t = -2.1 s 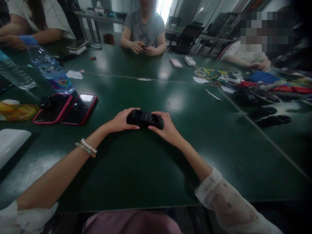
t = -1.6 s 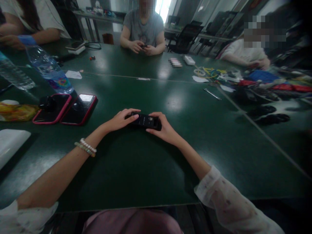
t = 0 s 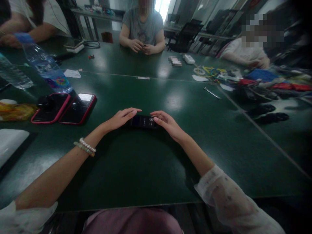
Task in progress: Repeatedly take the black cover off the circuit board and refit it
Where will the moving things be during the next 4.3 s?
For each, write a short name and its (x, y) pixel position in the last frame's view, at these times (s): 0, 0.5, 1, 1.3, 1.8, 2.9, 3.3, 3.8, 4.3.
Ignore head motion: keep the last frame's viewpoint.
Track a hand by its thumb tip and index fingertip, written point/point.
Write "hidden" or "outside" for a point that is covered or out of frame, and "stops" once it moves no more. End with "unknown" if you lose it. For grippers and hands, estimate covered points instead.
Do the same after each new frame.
black plastic cover: (144, 122) (144, 122) (144, 122) (144, 122) (145, 122) (147, 120) (147, 118) (166, 104) (162, 109)
left hand: (136, 111)/(141, 111) (137, 113)/(141, 112) (137, 112)/(141, 115) (136, 111)/(141, 113) (136, 112)/(140, 113) (135, 110)/(140, 113) (139, 127)/(139, 108) stops
right hand: (154, 118)/(151, 114) (154, 119)/(153, 115) (154, 119)/(152, 117) (153, 119)/(151, 117) (154, 119)/(151, 117) (148, 129)/(150, 116) (148, 127)/(150, 115) (165, 110)/(171, 103) (161, 115)/(168, 102)

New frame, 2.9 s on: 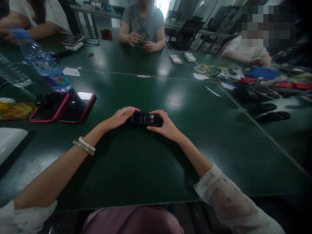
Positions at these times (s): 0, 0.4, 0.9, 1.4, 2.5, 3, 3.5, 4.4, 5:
black plastic cover: (147, 119) (147, 117) (167, 103) (162, 108) (149, 113) (146, 118) (145, 120) stops
left hand: (134, 109)/(140, 112) (138, 126)/(139, 107) (136, 123)/(139, 111) (137, 124)/(139, 110) (137, 123)/(137, 110) (136, 112)/(140, 108) (138, 115)/(140, 111) stops
right hand: (148, 128)/(150, 115) (148, 126)/(150, 114) (165, 109)/(172, 101) (161, 114)/(169, 101) (152, 122)/(155, 107) (150, 127)/(150, 113) (154, 115)/(152, 112) (155, 117)/(153, 113) (155, 117)/(154, 114)

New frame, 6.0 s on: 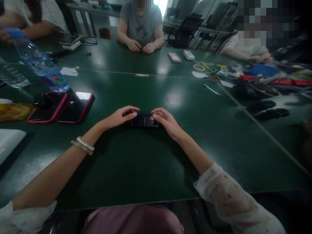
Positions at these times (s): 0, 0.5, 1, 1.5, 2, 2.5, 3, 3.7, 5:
black plastic cover: (145, 120) (145, 119) (145, 119) (146, 116) (146, 115) (165, 102) (160, 107) (149, 110) (144, 119)
left hand: (136, 114)/(139, 110) (138, 122)/(140, 109) (137, 128)/(140, 109) (136, 125)/(140, 109) (136, 124)/(137, 107) (135, 123)/(138, 108) (134, 122)/(137, 109) (135, 122)/(136, 108) (136, 117)/(139, 108)
right hand: (153, 115)/(152, 113) (154, 114)/(152, 114) (153, 113)/(151, 113) (147, 126)/(150, 112) (147, 123)/(150, 112) (163, 108)/(172, 101) (158, 113)/(166, 101) (152, 118)/(154, 104) (149, 119)/(149, 112)

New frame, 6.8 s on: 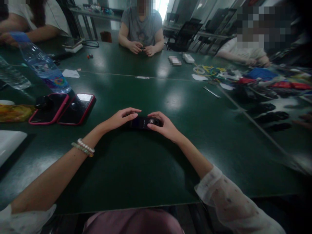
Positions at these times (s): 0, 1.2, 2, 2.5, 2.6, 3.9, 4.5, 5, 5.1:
black plastic cover: (145, 123) (146, 121) (149, 115) (159, 110) (159, 110) (147, 118) (146, 120) (146, 123) (146, 123)
left hand: (137, 115)/(141, 112) (137, 112)/(141, 111) (138, 126)/(137, 110) (136, 125)/(139, 111) (136, 125)/(139, 111) (138, 126)/(138, 109) (138, 120)/(140, 111) (138, 124)/(141, 111) (138, 124)/(141, 111)
right hand: (148, 126)/(149, 117) (148, 124)/(148, 117) (148, 123)/(153, 112) (159, 116)/(166, 106) (158, 117)/(165, 106) (149, 127)/(149, 111) (149, 126)/(149, 115) stops

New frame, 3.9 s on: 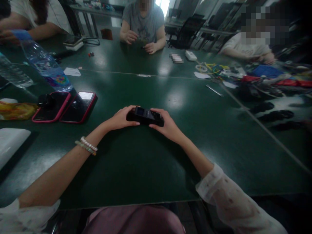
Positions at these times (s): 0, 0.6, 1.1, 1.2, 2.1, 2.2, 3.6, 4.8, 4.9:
black plastic cover: (149, 116) (147, 118) (148, 121) (148, 121) (149, 122) (149, 122) (150, 118) (162, 108) (162, 108)
right hand: (151, 125)/(151, 109) (151, 124)/(151, 114) (151, 123)/(151, 114) (151, 123)/(151, 114) (151, 123)/(153, 116) (151, 123)/(153, 116) (149, 126)/(152, 113) (161, 114)/(167, 105) (162, 114)/(168, 104)

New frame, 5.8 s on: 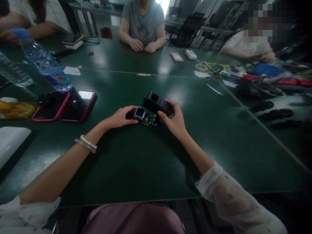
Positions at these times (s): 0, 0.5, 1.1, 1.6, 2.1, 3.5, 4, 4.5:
black plastic cover: (158, 105) (152, 111) (147, 119) stops
left hand: (138, 122)/(141, 109) (138, 122)/(140, 110) (139, 115)/(142, 109) (140, 118)/(142, 110) (139, 120)/(142, 110) (140, 117)/(143, 111) (140, 122)/(143, 111) (141, 122)/(143, 113)
right hand: (159, 112)/(164, 101) (154, 117)/(158, 105) (148, 127)/(150, 114) (149, 122)/(149, 113) (150, 123)/(149, 113) (149, 123)/(150, 115) stops

